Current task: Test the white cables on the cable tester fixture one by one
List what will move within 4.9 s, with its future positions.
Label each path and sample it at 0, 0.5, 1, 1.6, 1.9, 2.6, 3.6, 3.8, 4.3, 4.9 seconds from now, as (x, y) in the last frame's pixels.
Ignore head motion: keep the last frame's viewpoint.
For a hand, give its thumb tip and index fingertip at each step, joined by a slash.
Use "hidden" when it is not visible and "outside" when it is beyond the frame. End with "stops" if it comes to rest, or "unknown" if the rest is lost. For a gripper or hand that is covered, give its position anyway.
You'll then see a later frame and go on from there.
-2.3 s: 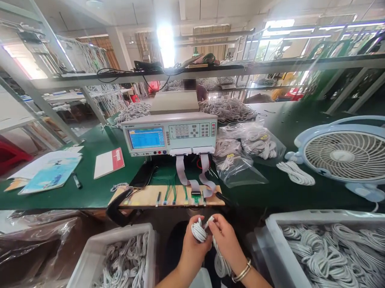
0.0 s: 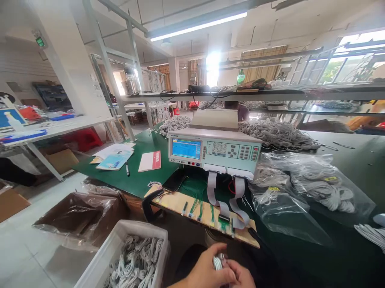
coiled white cable: hidden hidden (220, 282) (240, 286) (236, 285) (234, 283) (226, 268) (224, 276) hidden hidden

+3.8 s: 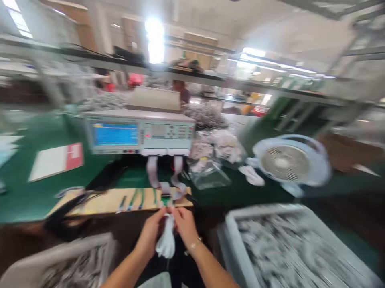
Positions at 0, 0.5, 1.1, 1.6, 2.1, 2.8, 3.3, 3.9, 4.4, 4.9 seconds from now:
coiled white cable: hidden hidden (244, 235) (176, 248) (175, 232) (173, 224) (172, 224) (167, 246) hidden hidden
right hand: (173, 209)/(170, 219) (244, 232)/(241, 230) (246, 239)/(244, 216) (182, 220)/(177, 224) (175, 215)/(175, 221) (178, 210)/(175, 214) (173, 207)/(170, 214) (169, 221)/(171, 235) unknown

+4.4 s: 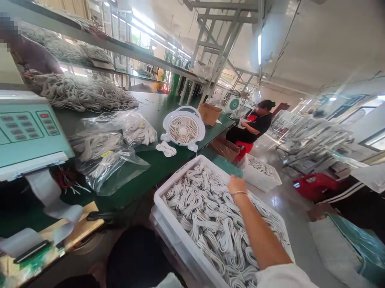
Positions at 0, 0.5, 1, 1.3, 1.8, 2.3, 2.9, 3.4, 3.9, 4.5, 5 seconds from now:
coiled white cable: hidden (192, 190) outside outside (57, 286) (58, 279) (62, 268) (58, 270) (44, 287) hidden hidden
coiled white cable: hidden hidden (97, 278) (78, 274) (98, 277) (92, 269) (99, 268) (94, 261) (73, 269) (78, 264) outside

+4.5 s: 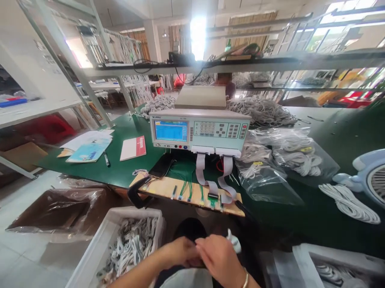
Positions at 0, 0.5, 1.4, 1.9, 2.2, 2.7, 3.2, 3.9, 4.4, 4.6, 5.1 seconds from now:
coiled white cable: (233, 242) (213, 241) (228, 247) (227, 243) (228, 241) (222, 239) (221, 236) hidden hidden hidden hidden
coiled white cable: hidden hidden hidden hidden hidden hidden hidden hidden hidden outside (219, 248)
left hand: (199, 248)/(196, 251) (221, 241)/(219, 228) (214, 219)/(215, 220) (214, 215)/(212, 220) (215, 216)/(213, 220) (214, 213)/(216, 216) (211, 203)/(218, 213) unknown
right hand: (200, 248)/(196, 250) (220, 229)/(220, 231) (224, 219)/(221, 217) (224, 220)/(221, 217) (226, 225)/(222, 221) (227, 222)/(224, 219) (218, 209)/(215, 215) unknown

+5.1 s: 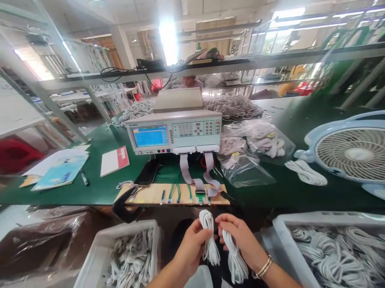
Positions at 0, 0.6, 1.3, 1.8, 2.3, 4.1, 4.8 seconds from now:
coiled white cable: (209, 237) (211, 244) (217, 233) (216, 232) (215, 231) hidden hidden
coiled white cable: (235, 257) (233, 250) (230, 243) (229, 241) (232, 245) (214, 226) (202, 240)
left hand: (212, 230)/(211, 221) (215, 231)/(212, 219) (205, 213)/(203, 217) (202, 211)/(201, 216) (202, 209)/(200, 213) unknown
right hand: (220, 220)/(218, 223) (218, 227)/(213, 221) (210, 212)/(207, 211) (211, 210)/(208, 210) (215, 212)/(212, 212) (190, 238)/(188, 239) (210, 229)/(208, 223)

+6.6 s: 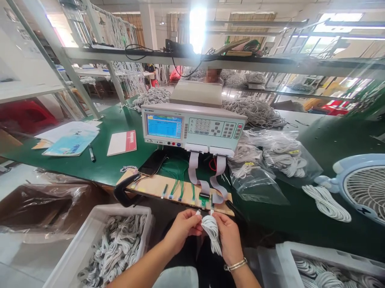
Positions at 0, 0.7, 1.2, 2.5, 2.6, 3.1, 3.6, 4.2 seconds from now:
coiled white cable: hidden hidden hidden outside outside outside (207, 259) (208, 262)
coiled white cable: hidden hidden hidden hidden hidden outside (230, 283) hidden
left hand: (201, 215)/(200, 221) (206, 216)/(206, 218) (203, 205)/(208, 214) outside/(224, 277) outside/(229, 284) outside/(258, 275) (220, 257)/(218, 232) (210, 231)/(210, 229)
right hand: (213, 214)/(209, 212) (217, 223)/(212, 219) (208, 211)/(202, 213) outside outside outside (219, 243)/(212, 234) (217, 246)/(212, 235)

